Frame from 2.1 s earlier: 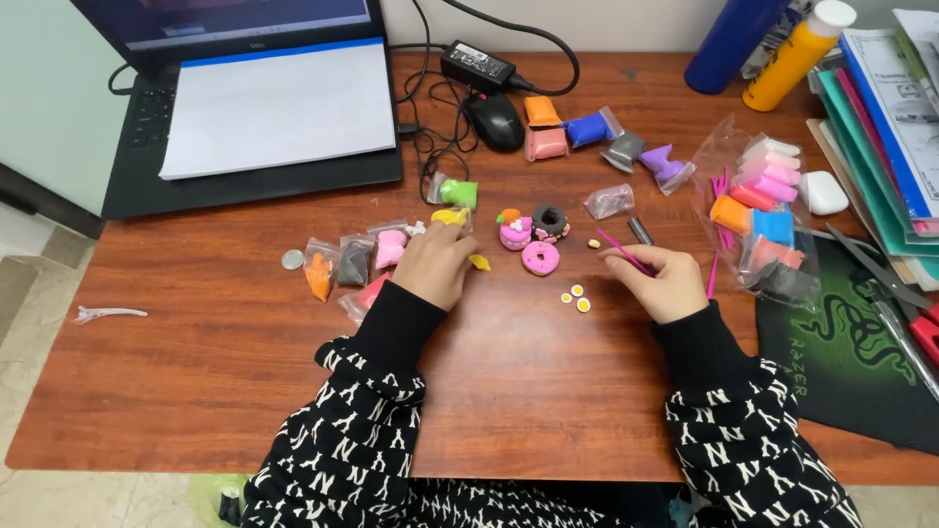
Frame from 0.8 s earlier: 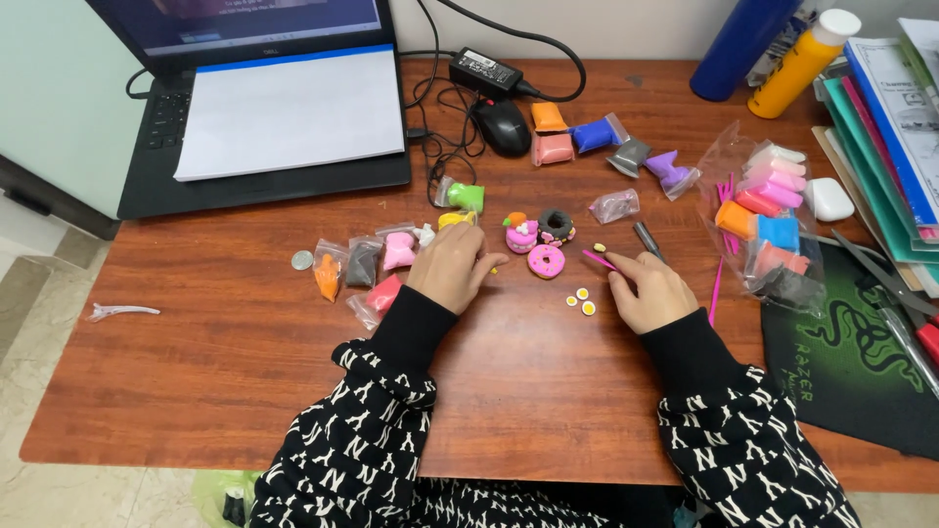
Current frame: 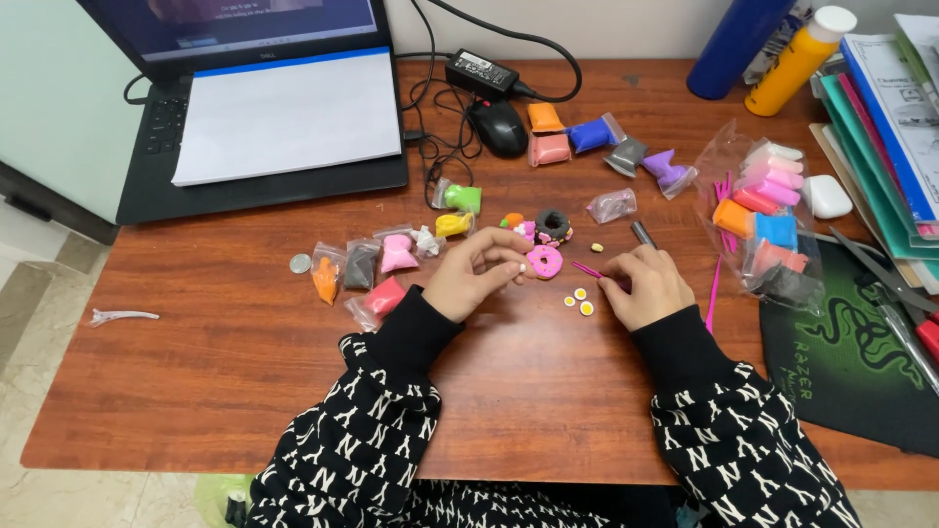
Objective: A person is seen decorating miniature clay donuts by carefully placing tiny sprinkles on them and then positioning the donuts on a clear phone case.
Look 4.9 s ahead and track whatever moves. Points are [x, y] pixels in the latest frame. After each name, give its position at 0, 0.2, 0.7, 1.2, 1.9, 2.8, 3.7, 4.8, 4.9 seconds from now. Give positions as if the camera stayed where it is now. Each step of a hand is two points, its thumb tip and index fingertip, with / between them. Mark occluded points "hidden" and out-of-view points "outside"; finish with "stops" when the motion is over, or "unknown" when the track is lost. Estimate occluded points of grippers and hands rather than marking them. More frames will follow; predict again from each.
small white clay piece: [522, 268] [542, 282] hidden hidden [584, 274] hidden hidden hidden hidden
left hand: [520, 266]/[530, 243] [539, 287]/[547, 255] [561, 295]/[565, 264] [561, 294]/[561, 252] [492, 242]/[504, 226] [490, 273]/[488, 258] [486, 274]/[487, 265] stops
right hand: [608, 281]/[609, 274] [578, 273]/[576, 260] [559, 288]/[558, 281] [570, 280]/[567, 278] [581, 278]/[574, 261] [583, 279]/[584, 273] [588, 266]/[577, 265] [588, 268]/[578, 276] [586, 272]/[582, 273]

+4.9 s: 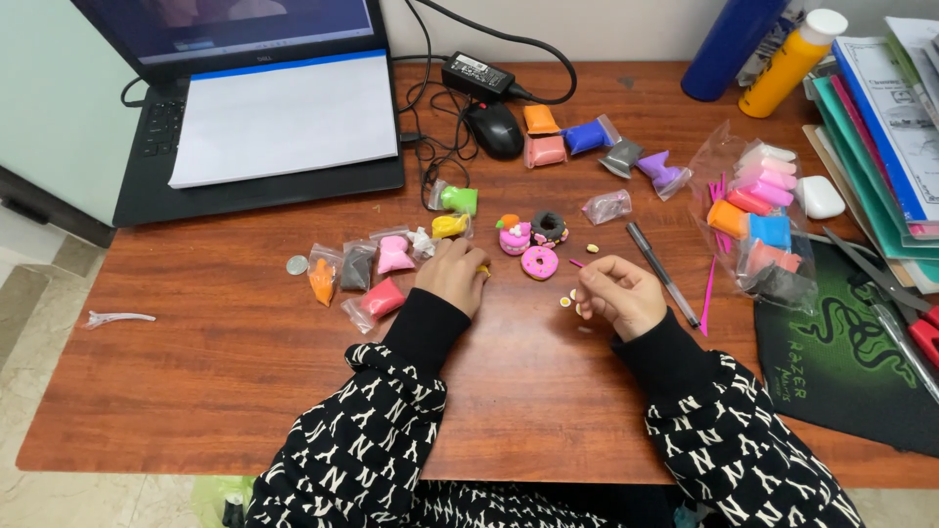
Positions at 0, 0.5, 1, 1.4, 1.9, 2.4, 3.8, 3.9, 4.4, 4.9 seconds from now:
left hand: [483, 277]/[483, 266] [483, 277]/[483, 266] [484, 277]/[483, 268] [485, 272]/[480, 268] [486, 273]/[479, 269] [487, 272]/[479, 270] [491, 273]/[484, 270] [491, 274]/[484, 271] [498, 277]/[487, 274] [524, 279]/[514, 276]
right hand: [583, 273]/[579, 274] [578, 277]/[570, 262] [572, 278]/[566, 266] [576, 282]/[575, 269] [575, 282]/[574, 270] [576, 279]/[575, 276] [570, 277]/[563, 268] [574, 273]/[564, 271] [573, 272]/[563, 269] [569, 257]/[558, 253]

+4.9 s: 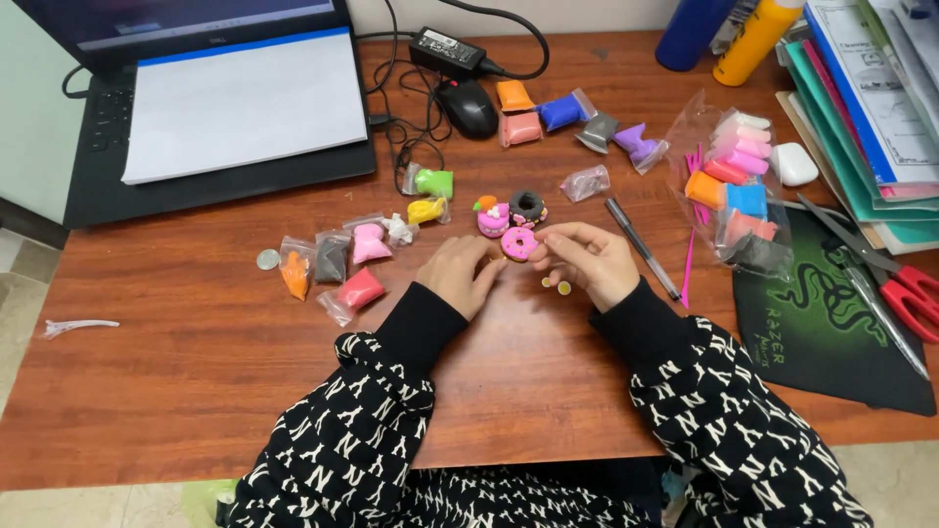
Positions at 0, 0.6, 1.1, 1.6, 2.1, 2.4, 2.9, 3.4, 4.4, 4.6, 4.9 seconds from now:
small white clay piece: hidden hidden [537, 247] [539, 246] [529, 258] hidden hidden hidden [511, 286] stops
left hand: [504, 263]/[493, 260] [498, 271]/[491, 262] [487, 271]/[483, 265] [487, 272]/[482, 265] [487, 275]/[481, 262] [488, 275]/[480, 263] [488, 274]/[480, 262] [517, 265]/[520, 264] stops
right hand: [548, 237]/[537, 234] [541, 249]/[537, 241] [545, 240]/[532, 246] [546, 247]/[530, 239] [530, 262]/[524, 251] [510, 285]/[507, 276] [513, 287]/[508, 287] [518, 268]/[516, 262] stops

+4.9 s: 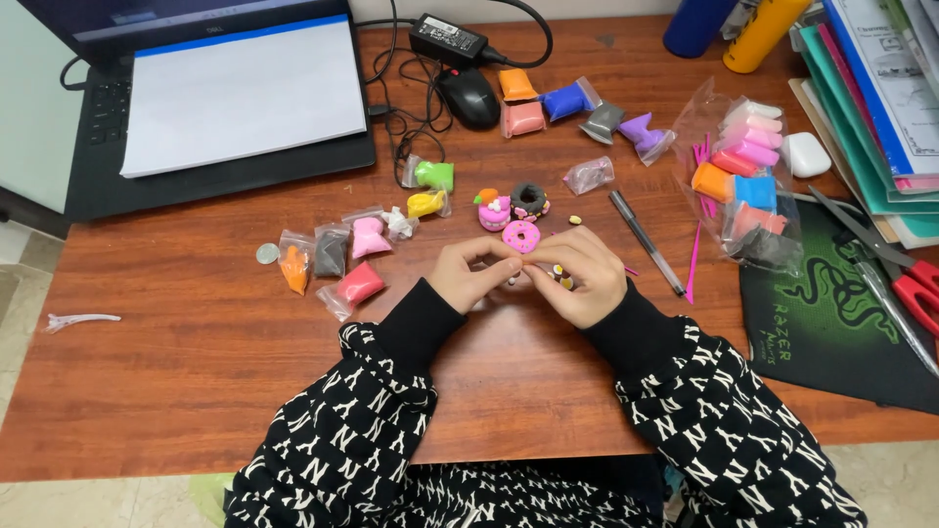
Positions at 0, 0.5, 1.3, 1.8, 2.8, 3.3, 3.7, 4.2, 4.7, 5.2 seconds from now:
yellow clay lump: hidden hidden [473, 244] [467, 243] [455, 254] stops
left hand: [521, 264]/[524, 256] [508, 256]/[508, 249] [483, 245]/[481, 240] [471, 248]/[466, 238] [481, 239]/[476, 216] [490, 236]/[490, 217] stops
right hand: [525, 260]/[521, 261] [544, 249]/[537, 239] [541, 243]/[536, 231] [540, 248]/[534, 231] [546, 243]/[538, 229] [544, 247]/[543, 240] [550, 238]/[543, 242] [547, 238]/[536, 239] [542, 248]/[536, 234] [544, 245]/[538, 237]

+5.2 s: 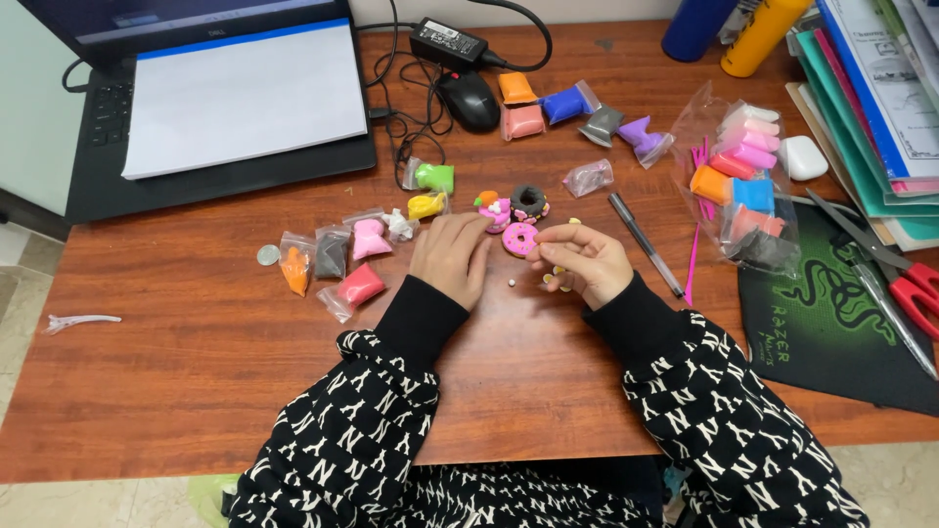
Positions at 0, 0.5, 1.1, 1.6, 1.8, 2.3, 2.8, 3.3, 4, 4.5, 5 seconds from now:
small white clay piece: [512, 283] [512, 283] [512, 283] [512, 283] [512, 283] [512, 283] hidden hidden [525, 271] [551, 244] [555, 241]
left hand: [490, 239]/[491, 219] [490, 239]/[493, 221] [491, 239]/[494, 222] [480, 226]/[519, 211] [485, 228]/[529, 224] [497, 243]/[509, 230] [513, 287]/[512, 280] [512, 278]/[515, 270] [523, 275]/[523, 230] [518, 263]/[516, 226] [517, 263]/[517, 224]
right hand: [544, 248]/[537, 240] [543, 250]/[542, 239] [547, 246]/[545, 241] [527, 257]/[529, 248] [529, 253]/[527, 247] [542, 263]/[535, 239] [544, 265]/[531, 248] [538, 269]/[531, 257] [521, 274]/[521, 266] [557, 247]/[553, 245] [561, 240]/[556, 239]

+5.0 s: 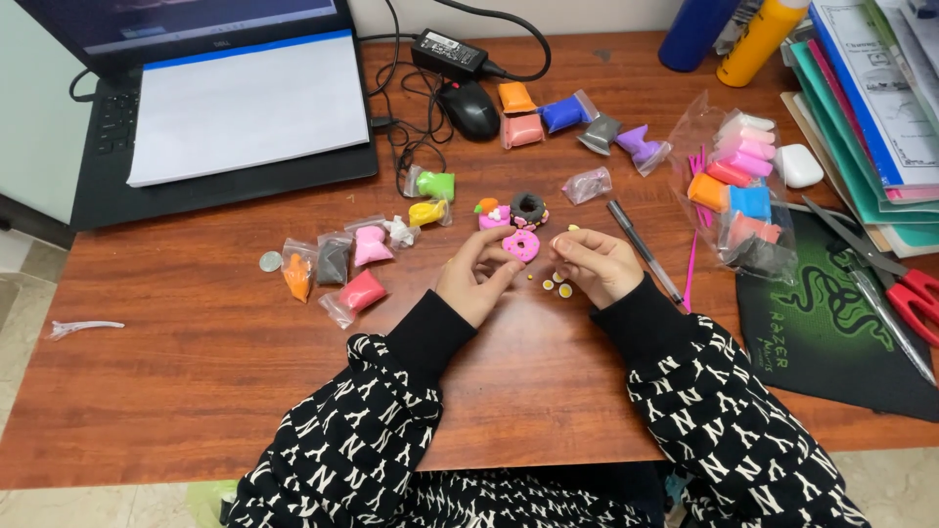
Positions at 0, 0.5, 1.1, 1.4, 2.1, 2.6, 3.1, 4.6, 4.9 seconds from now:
small white clay piece: [553, 245] [552, 243] [543, 254] [528, 264] [520, 280] [515, 290] [509, 291] hidden [520, 271]
left hand: [516, 266]/[516, 228] [521, 266]/[523, 238] [523, 268]/[530, 252] [524, 270]/[530, 256] [523, 293]/[518, 292] [512, 294]/[500, 289] [503, 275]/[500, 268] [498, 262]/[500, 254] [508, 268]/[523, 255]
right hand: [560, 244]/[555, 243] [555, 248]/[553, 244] [538, 256]/[536, 252] [528, 267]/[529, 258] [535, 276]/[532, 270] [532, 278]/[531, 273] [515, 287]/[515, 284] [520, 287]/[512, 284] [523, 269]/[519, 266]

